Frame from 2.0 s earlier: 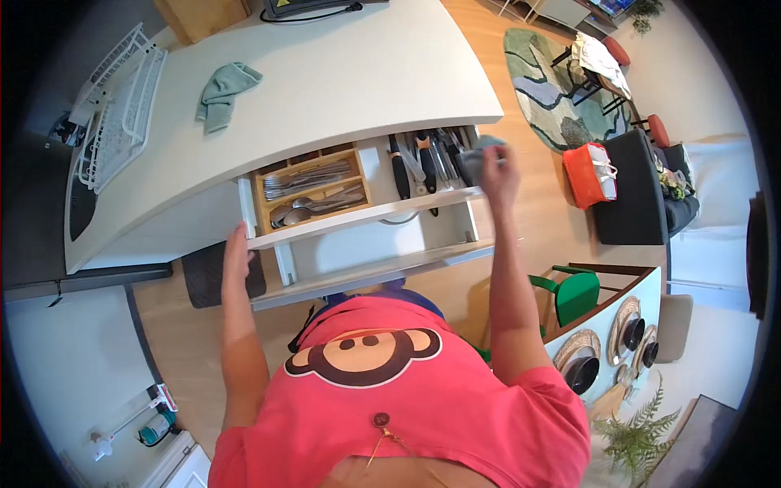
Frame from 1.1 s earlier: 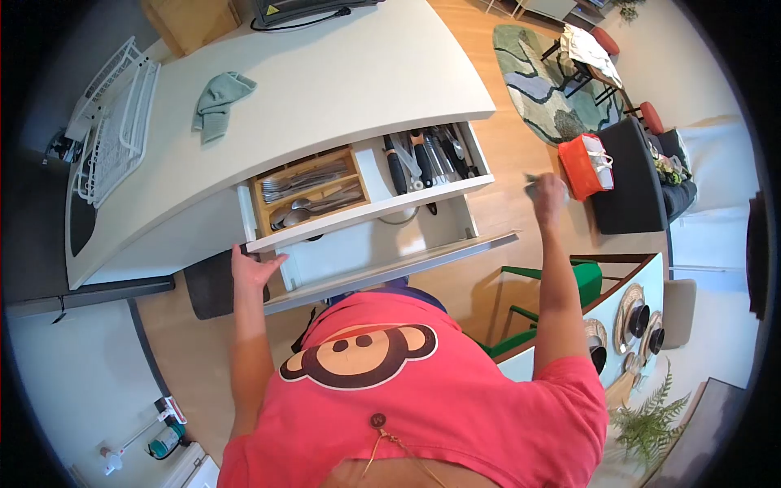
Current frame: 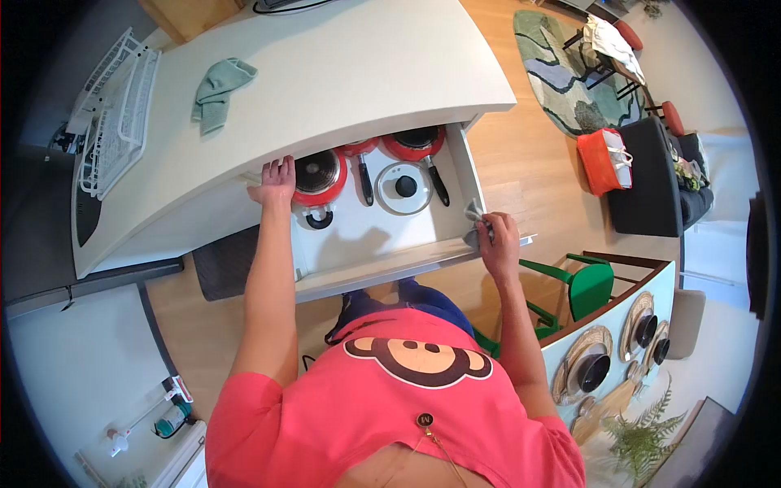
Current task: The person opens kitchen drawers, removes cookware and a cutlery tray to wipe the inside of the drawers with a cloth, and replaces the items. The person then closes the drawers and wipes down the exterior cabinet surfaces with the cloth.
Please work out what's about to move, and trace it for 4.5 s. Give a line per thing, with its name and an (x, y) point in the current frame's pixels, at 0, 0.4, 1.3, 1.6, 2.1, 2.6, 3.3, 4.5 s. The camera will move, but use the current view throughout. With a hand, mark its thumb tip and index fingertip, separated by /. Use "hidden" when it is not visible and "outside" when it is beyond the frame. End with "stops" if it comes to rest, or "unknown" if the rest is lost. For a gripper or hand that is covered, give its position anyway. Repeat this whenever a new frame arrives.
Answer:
grey-blue cleaning cloth: (476, 227) (474, 224) (471, 225) (470, 226) (473, 220) (475, 217) (473, 222) (385, 197)
red two-handled pot: (316, 177) (313, 178) (321, 201) (344, 217) (347, 227) stops
glass lid with black knob: (403, 188) (403, 188) (403, 188) (403, 188) (403, 188) (406, 187) (348, 221) (294, 227)
small red saucepan: (358, 146) (358, 146) (358, 146) (358, 146) (358, 146) (358, 146) (358, 146) (372, 174)
left hand: (244, 185)/(268, 159) (282, 196)/(289, 196) (318, 200)/(314, 200) (347, 257)/(348, 250) (347, 250)/(346, 251) (414, 183)/(399, 173) (350, 223)/(344, 209) (281, 225)/(278, 215)
right hand: (482, 224)/(487, 219) (479, 220)/(483, 218) (479, 219)/(482, 217) (477, 220)/(481, 217) (477, 220)/(480, 215) (475, 221)/(479, 215) (475, 222)/(479, 216) (372, 184)/(378, 174)

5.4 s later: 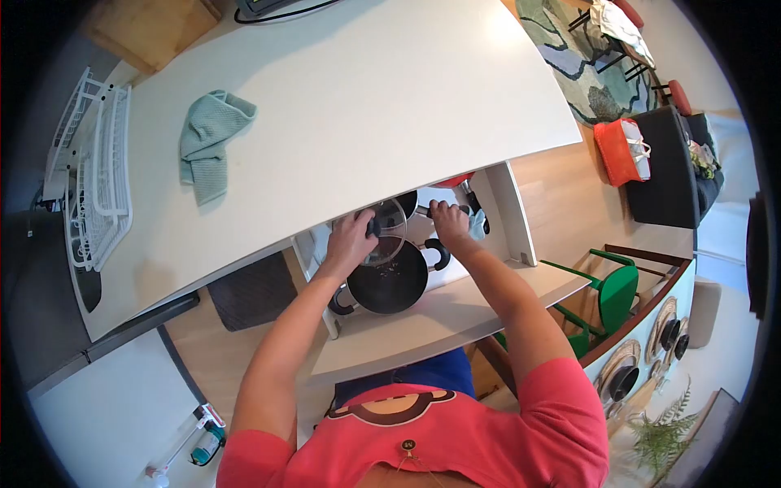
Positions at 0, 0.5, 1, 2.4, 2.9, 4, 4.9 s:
grey-blue cleaning cloth: (476, 223) (467, 225) (463, 221) (465, 200) (526, 283) (537, 277) (464, 248)
red two-handled pot: (388, 276) (388, 276) (388, 276) (388, 276) (388, 274) (408, 271) (393, 271)
glass lid with black knob: (377, 231) (386, 214) (382, 217) hidden (337, 195) (337, 195) hidden
small red saucepan: (395, 205) (388, 212) (385, 216) (354, 205) stops
left hand: (371, 237)/(370, 214) (384, 196)/(380, 183) (378, 203)/(369, 191) (336, 282)/(332, 266) (354, 282)/(348, 276) (377, 292)/(376, 311) (340, 266)/(363, 275)
right hand: (438, 215)/(439, 210) (430, 218)/(430, 210) (428, 214)/(427, 206) (431, 193)/(431, 188) (534, 254)/(538, 244) (555, 255)/(555, 252) (408, 271)/(408, 231)

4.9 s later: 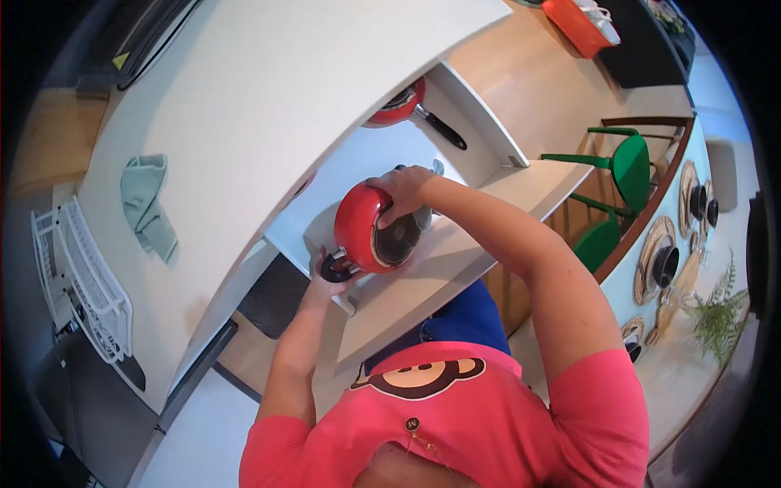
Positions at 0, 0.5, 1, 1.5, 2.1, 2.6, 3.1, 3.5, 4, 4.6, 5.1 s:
grey-blue cleaning cloth: (436, 177) (415, 183) (420, 157) (465, 144) (456, 144) (474, 149) (468, 153) (471, 155) (469, 157) (460, 147) (440, 95)
small red saucepan: (303, 187) hidden hidden hidden hidden (310, 200) (311, 205) (333, 174) (310, 209) hidden hidden
red frying pan with black handle: (395, 104) (395, 104) (395, 104) (409, 106) (410, 103) (410, 100) (408, 105) (407, 107) (406, 111) (402, 123) (398, 129)
left hand: (326, 245)/(351, 244) (331, 246)/(340, 239) (360, 237)/(321, 218) (371, 231)/(336, 204) (323, 197)/(292, 191) (287, 189)/(289, 188) (295, 196)/(289, 195) (263, 208)/(268, 204) (304, 202)/(294, 201) (322, 229)/(315, 226) (324, 258)/(318, 252)
right hand: (384, 227)/(371, 184) (361, 228)/(367, 193) (404, 132)/(415, 127) (428, 126)/(431, 132) (431, 120)/(442, 116) (446, 127)/(454, 121) (438, 133)/(445, 126) (443, 135)/(449, 128) (441, 137)/(448, 129) (422, 149)/(427, 139) (435, 118)/(430, 108)

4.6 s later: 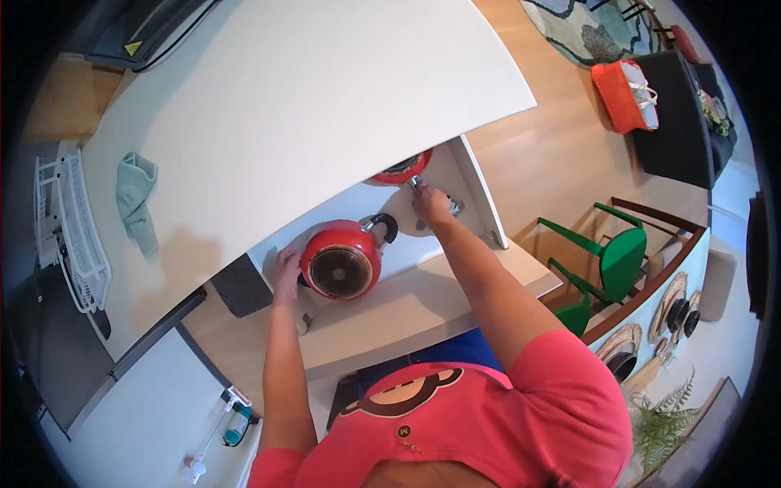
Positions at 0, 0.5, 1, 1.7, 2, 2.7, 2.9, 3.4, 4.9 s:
grey-blue cleaning cloth: (449, 206) (445, 151) (451, 231) (389, 227) (363, 203) (369, 256) (360, 212) (302, 244) (368, 301)
red two-handled pot: (340, 261) (340, 261) (340, 261) (324, 277) (276, 336) (226, 350) (218, 353) (221, 362) (291, 312)
red frying pan with black handle: (399, 167) (377, 178) stops
left hand: (294, 251)/(290, 244) (288, 284)/(284, 274) (357, 223)/(351, 211) (349, 259)/(346, 242) (259, 319)/(261, 300) (203, 353)/(199, 336) (196, 361)/(189, 344) (193, 365)/(188, 352) (281, 296)/(281, 280)
right hand: (411, 198)/(420, 189) (431, 173)/(430, 162) (464, 253)/(447, 240) (385, 224)/(378, 220) (343, 226)/(328, 207) (381, 276)/(363, 279) (330, 220)/(322, 204) (311, 248)/(299, 237) (369, 319)/(368, 313)

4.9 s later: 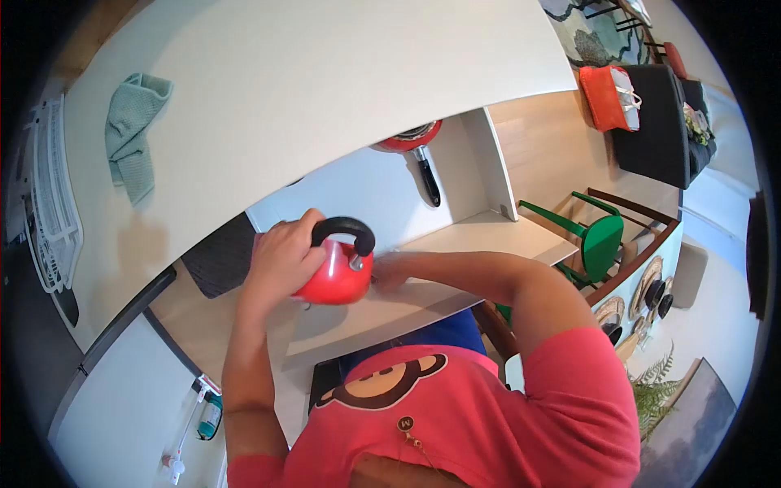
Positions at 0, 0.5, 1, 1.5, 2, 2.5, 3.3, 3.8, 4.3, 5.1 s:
grey-blue cleaning cloth: (376, 268) (493, 219) (483, 161) (503, 224) (505, 320) (461, 318) (463, 294) (428, 257) (383, 236) (233, 249)
deep drawer with beige front: (393, 226) (393, 226) (393, 226) (393, 226) (378, 246) (379, 207) (380, 197) (359, 160) (360, 150) (358, 135)
red two-handled pot: (322, 268) (347, 236) (354, 234) (353, 237) (353, 237) (351, 239) (344, 272) (344, 272) hidden hidden
left hand: (318, 246)/(317, 227) (387, 205)/(383, 196) (385, 196)/(384, 185) (316, 259)/(303, 240) (290, 311)/(283, 288) (356, 271)/(386, 246) (275, 283)/(257, 249) (211, 382)/(192, 369) (217, 378)/(203, 365) (206, 258)/(195, 232)
right hand: (379, 286)/(374, 281) (504, 225)/(497, 216) (496, 172)/(486, 167) (512, 227)/(508, 224) (500, 301)/(515, 296) (474, 290)/(468, 282) (467, 265)/(457, 264) (430, 226)/(432, 214) (400, 214)/(409, 211) (233, 270)/(215, 263)

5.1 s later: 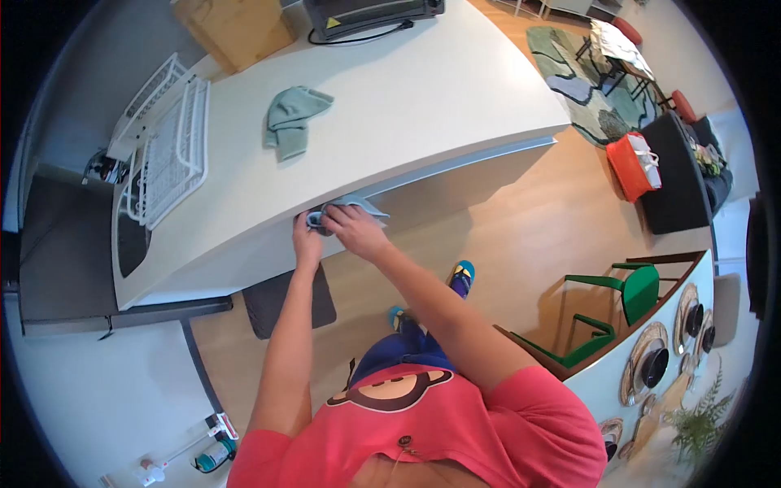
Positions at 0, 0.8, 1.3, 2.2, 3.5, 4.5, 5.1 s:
grey-blue cleaning cloth: (345, 212) (524, 156) (580, 158) (444, 183) (486, 182) (549, 157) (333, 223)
white cabinet door: (250, 262) (285, 251) (290, 247) (284, 249) (285, 253) (289, 251) (271, 253)
right hand: (338, 231)/(328, 218) (530, 150)/(530, 142) (567, 148)/(566, 152) (463, 167)/(467, 162) (455, 173)/(455, 159) (558, 145)/(555, 137) (344, 238)/(327, 229)

